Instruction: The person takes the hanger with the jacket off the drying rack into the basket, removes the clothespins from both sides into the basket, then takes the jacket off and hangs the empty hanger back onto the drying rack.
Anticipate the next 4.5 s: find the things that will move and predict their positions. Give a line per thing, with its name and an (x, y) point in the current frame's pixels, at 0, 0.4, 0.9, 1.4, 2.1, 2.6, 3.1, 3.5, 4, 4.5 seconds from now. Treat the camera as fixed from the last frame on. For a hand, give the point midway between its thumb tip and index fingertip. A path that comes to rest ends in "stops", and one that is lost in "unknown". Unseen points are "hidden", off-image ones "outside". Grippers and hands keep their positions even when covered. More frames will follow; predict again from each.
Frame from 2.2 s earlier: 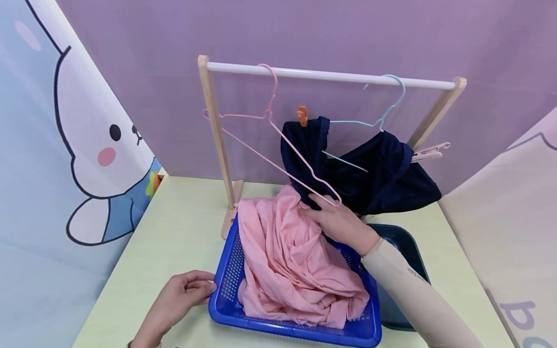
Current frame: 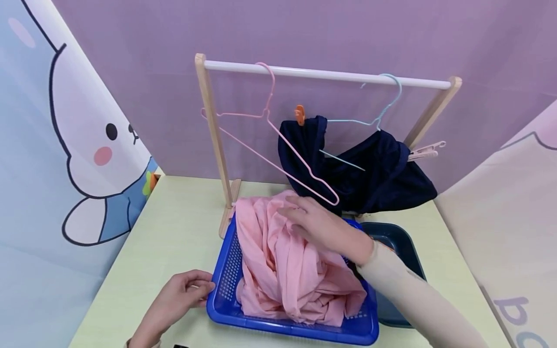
right hand: (284, 221) (278, 212) (283, 215) (302, 242) (295, 303) (294, 293) (269, 241) (242, 214) (248, 214) (294, 257)

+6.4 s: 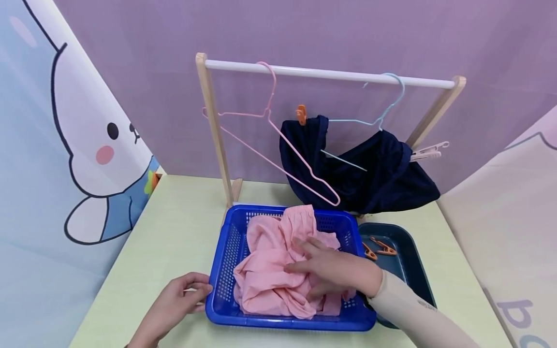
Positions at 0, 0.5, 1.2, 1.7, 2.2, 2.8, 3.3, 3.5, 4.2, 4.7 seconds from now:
light blue hanger: (379, 122) (379, 122) (379, 122) (379, 122) (379, 122) (378, 122) (378, 123) (380, 124) (390, 113) (408, 125)
pale pink clothespin: (428, 152) (428, 152) (428, 152) (428, 152) (428, 152) (428, 152) (428, 152) (432, 152) (447, 144) (464, 156)
orange clothespin: (302, 114) (302, 114) (302, 114) (302, 114) (302, 114) (302, 114) (302, 114) (302, 118) (309, 105) (315, 115)
left hand: (209, 284) (208, 284) (226, 250) (235, 253) (237, 238) (251, 215) (258, 210) (259, 204) (266, 190) (270, 180)
right hand: (294, 284) (315, 268) (334, 262) (337, 260) (370, 223) (423, 177) (424, 172) (428, 170) (441, 165) (454, 174)

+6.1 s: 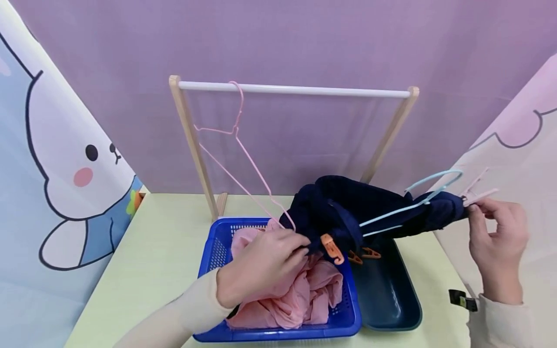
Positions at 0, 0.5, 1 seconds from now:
navy jacket: hidden (331, 215) (291, 215)
light blue hanger: hidden (357, 213) (298, 231)
pale pink clothespin: hidden (427, 209) (375, 235)
orange clothespin: hidden (257, 241) (199, 245)

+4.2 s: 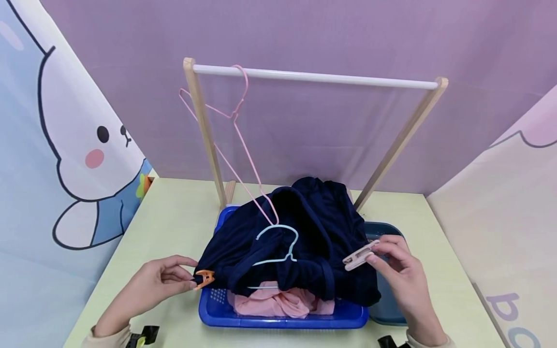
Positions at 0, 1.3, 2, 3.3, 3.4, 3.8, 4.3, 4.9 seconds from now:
light blue hanger: (288, 258) (288, 258) (288, 257) (288, 257) (289, 256) (291, 245) (289, 255) (289, 254)
pale pink clothespin: (360, 256) (386, 240) hidden hidden hidden hidden hidden hidden
right hand: (369, 255) (388, 243) (387, 242) (307, 274) (296, 278) (248, 289) (206, 279) (200, 279)

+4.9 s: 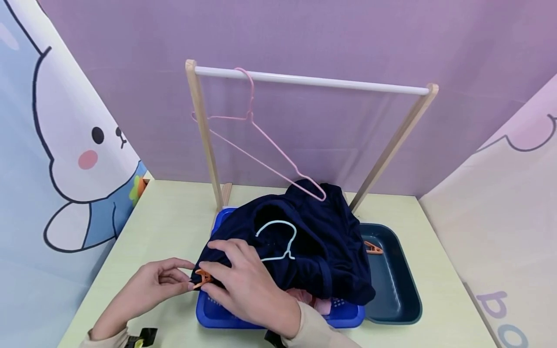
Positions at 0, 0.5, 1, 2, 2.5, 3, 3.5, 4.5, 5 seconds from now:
orange clothespin: (203, 277) (203, 276) (202, 275) (265, 275) (345, 238) (381, 240) (384, 239) hidden hidden
right hand: (199, 279) (199, 278) (199, 277) (267, 271) (351, 243) (385, 244) (385, 243) (358, 251) (336, 270)

